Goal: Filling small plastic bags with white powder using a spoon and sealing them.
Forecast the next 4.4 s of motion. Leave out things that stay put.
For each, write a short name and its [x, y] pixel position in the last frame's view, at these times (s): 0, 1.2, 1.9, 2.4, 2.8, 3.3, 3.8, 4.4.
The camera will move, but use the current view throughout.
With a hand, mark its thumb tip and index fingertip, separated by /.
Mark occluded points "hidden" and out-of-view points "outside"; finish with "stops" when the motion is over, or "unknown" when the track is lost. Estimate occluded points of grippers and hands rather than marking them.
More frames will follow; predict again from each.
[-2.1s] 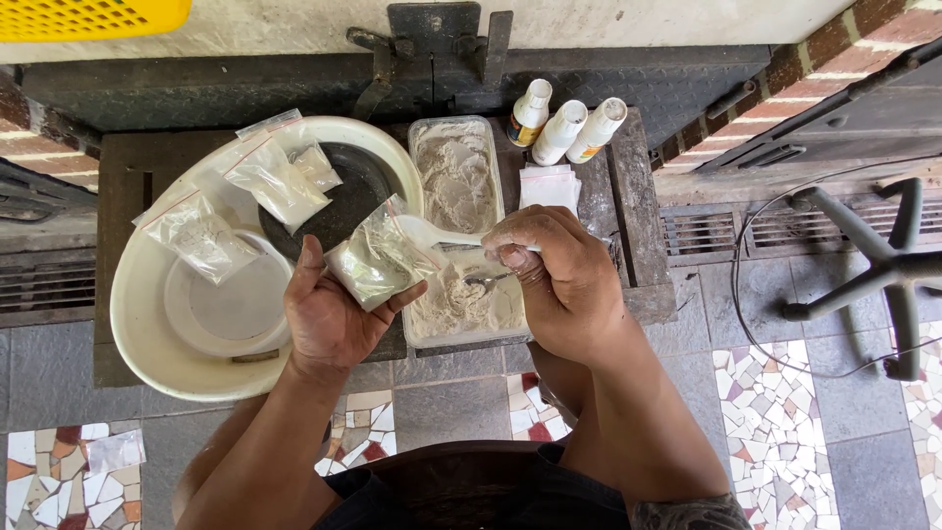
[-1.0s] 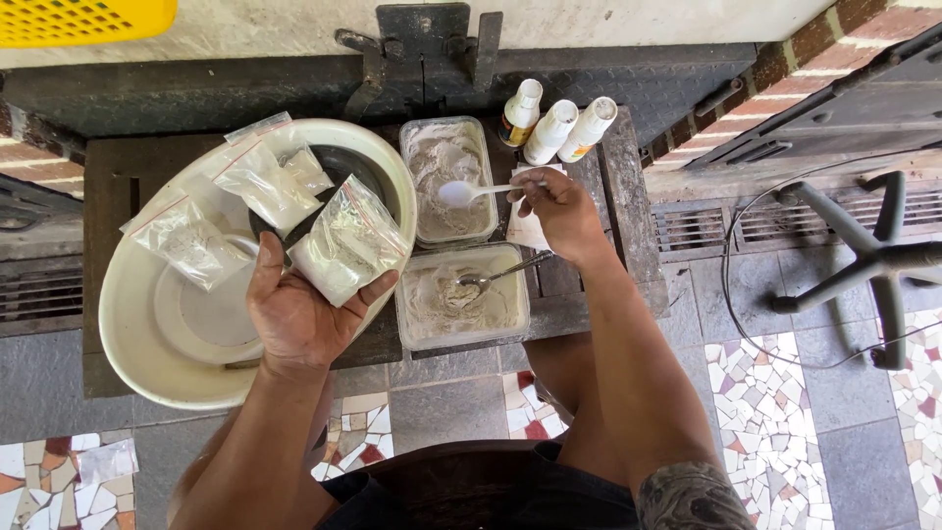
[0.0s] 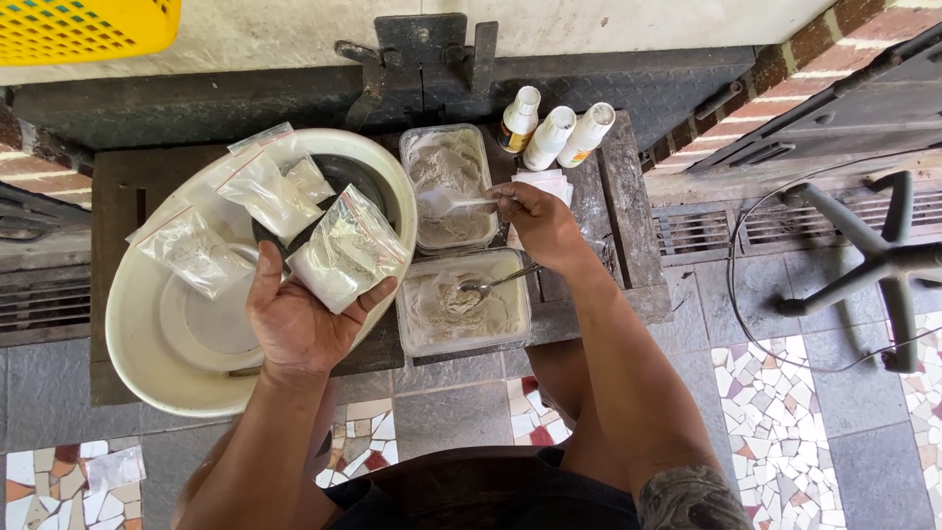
small zip bag of white powder: [349, 250] [368, 257] [367, 260] [376, 268] [379, 273] [383, 267] [380, 262] [391, 270]
white plastic spoon: [468, 203] [486, 214] [487, 211] [468, 229] [450, 243] [468, 225] [480, 217] [488, 215]
left hand: [253, 237]/[330, 223] [285, 237]/[353, 238] [282, 235]/[351, 240] [286, 239]/[364, 239] [301, 247]/[376, 242] [307, 247]/[378, 240] [305, 245]/[371, 236] [330, 254]/[374, 245]
right hand: [503, 205]/[488, 199] [558, 192]/[531, 200] [560, 191]/[534, 197] [522, 223]/[501, 229] [509, 242]/[486, 251] [536, 226]/[507, 231] [517, 217]/[499, 211] [434, 265]/[437, 249]

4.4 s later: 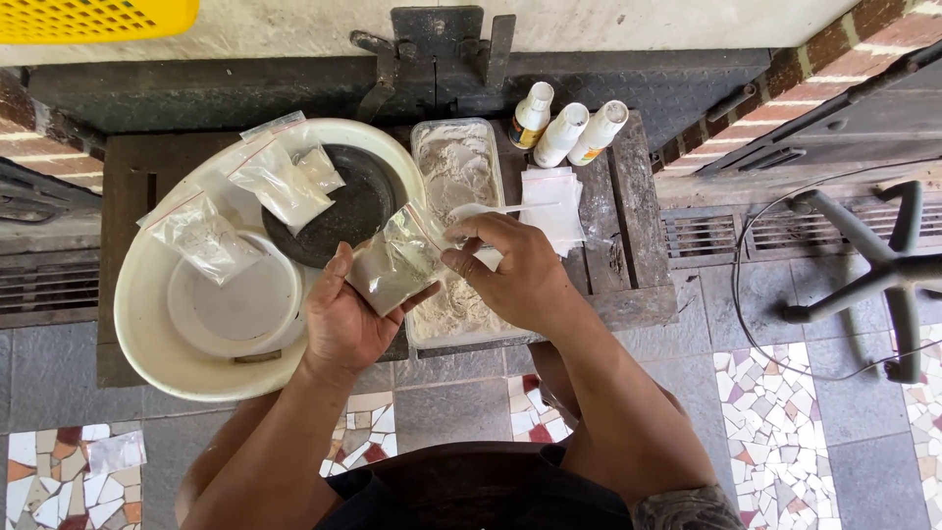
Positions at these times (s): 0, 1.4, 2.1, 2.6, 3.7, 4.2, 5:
small zip bag of white powder: [400, 259] [416, 240] [412, 243] [380, 229] [362, 218] stops
white plastic spoon: [500, 209] [500, 209] [500, 209] [500, 209] [483, 184] [472, 184] [486, 173]
left hand: [339, 242]/[384, 234] [389, 260]/[397, 241] [365, 239]/[392, 226] [303, 221]/[357, 209] [286, 219]/[335, 202] [285, 218]/[332, 200] [293, 220]/[340, 203]
right hand: [444, 255]/[446, 240] [467, 236]/[468, 241] [464, 238]/[465, 244] [532, 190]/[556, 168] [501, 188]/[494, 182] [482, 191]/[477, 185] [504, 180]/[500, 180]

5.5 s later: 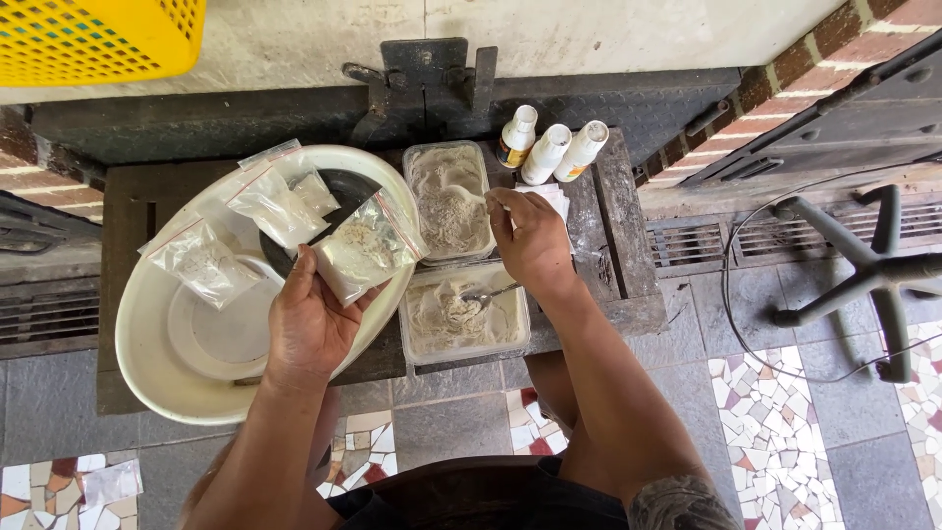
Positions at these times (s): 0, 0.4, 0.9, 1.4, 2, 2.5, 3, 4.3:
small zip bag of white powder: [367, 247] [369, 249] [369, 250] [370, 249] [374, 253] [372, 258] [377, 261] [390, 266]
white plastic spoon: [474, 197] [478, 199] [477, 200] [479, 197] [503, 190] [506, 215] [498, 218] [460, 246]
left hand: [296, 247]/[338, 230] [298, 247]/[341, 233] [299, 247]/[343, 231] [300, 247]/[342, 231] [307, 249]/[347, 236] [308, 252]/[347, 243] [317, 249]/[357, 241] [315, 256]/[368, 246]
right hand: [495, 203]/[492, 199] [498, 202]/[498, 196] [496, 202]/[493, 198] [501, 198]/[500, 196] [539, 181]/[525, 188] [582, 187]/[550, 203] [563, 191]/[537, 208] [493, 249]/[489, 249]

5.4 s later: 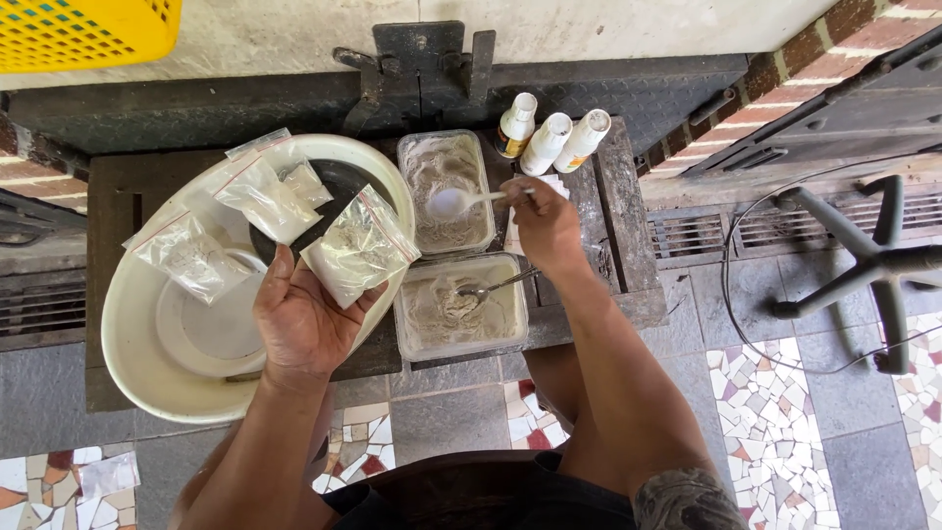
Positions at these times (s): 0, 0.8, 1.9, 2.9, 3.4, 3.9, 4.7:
small zip bag of white powder: [359, 247] [360, 247] [367, 256] [394, 271] [400, 272] [384, 262] [364, 251]
white plastic spoon: [477, 197] [488, 191] [492, 211] [470, 238] [466, 243] [505, 214] [477, 198]
left hand: [278, 245]/[334, 227] [276, 242]/[334, 226] [288, 242]/[344, 235] [319, 255]/[377, 252] [319, 258]/[383, 252] [299, 250]/[367, 245] [277, 250]/[346, 239]
right hand: [517, 192]/[501, 192] [528, 181]/[514, 185] [555, 186]/[534, 199] [501, 226]/[493, 234] [500, 241]/[497, 242] [570, 202]/[544, 208] [512, 191]/[500, 190]

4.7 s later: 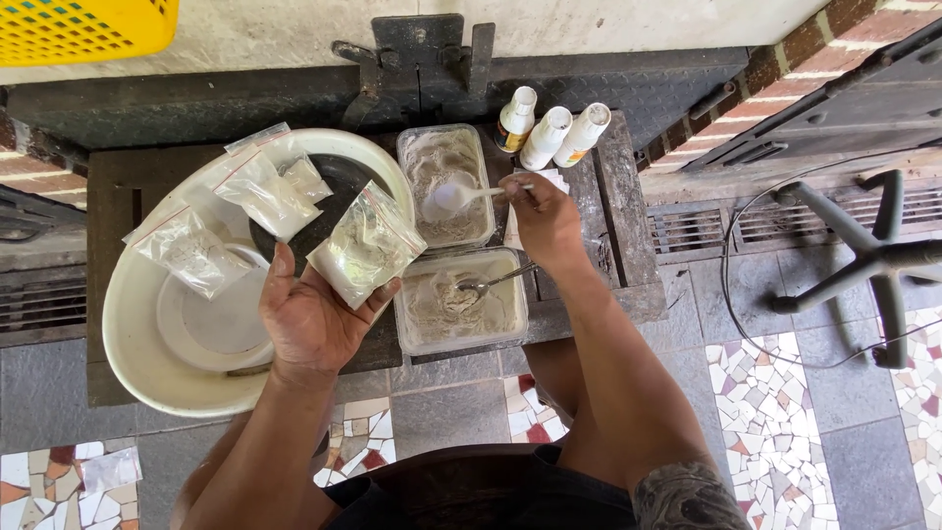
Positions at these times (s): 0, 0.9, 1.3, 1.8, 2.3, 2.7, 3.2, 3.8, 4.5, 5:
white plastic spoon: [477, 193] [494, 183] [494, 187] [475, 211] [497, 189] [491, 188] [476, 208] [470, 209] [479, 199] [489, 197]
right hand: [512, 186]/[501, 185] [537, 176]/[521, 176] [533, 179]/[518, 180] [509, 199]/[492, 199] [537, 178]/[524, 181] [530, 181]/[516, 183] [507, 193]/[493, 196] [501, 197]/[485, 197] [516, 192]/[502, 191] [530, 181]/[511, 185]

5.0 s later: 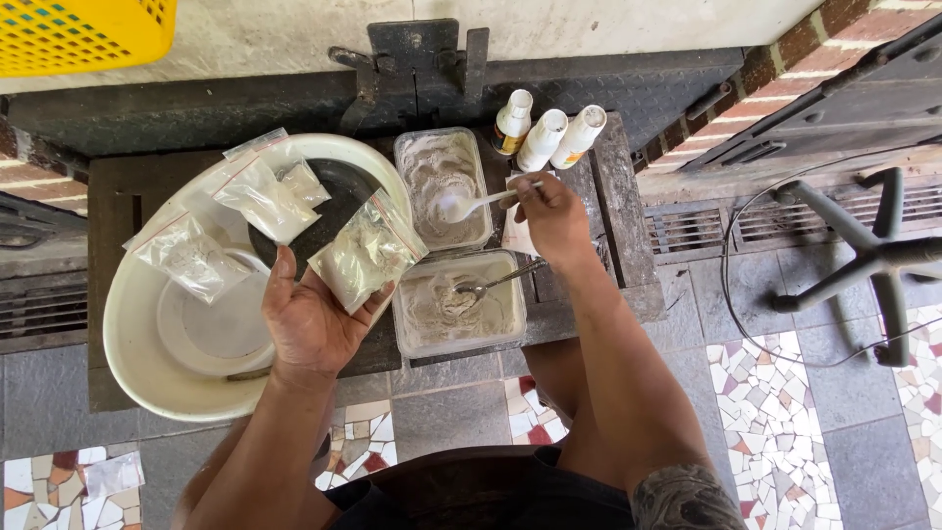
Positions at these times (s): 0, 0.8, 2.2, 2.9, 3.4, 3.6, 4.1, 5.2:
small zip bag of white powder: [367, 252] [369, 263] [382, 269] [349, 249] stops
white plastic spoon: [486, 199] [486, 210] [455, 235] [459, 208] [458, 208] [462, 213] [465, 214] [489, 195]
left hand: [279, 249]/[345, 239] [289, 247]/[351, 249] [294, 250]/[364, 253] [251, 247]/[331, 229] stops
right hand: [526, 183]/[507, 187] [546, 181]/[526, 195] [498, 234]/[492, 230] [494, 202]/[485, 198] [483, 200]/[477, 201] [488, 201]/[477, 205] [495, 202]/[483, 203] [529, 184]/[514, 188]

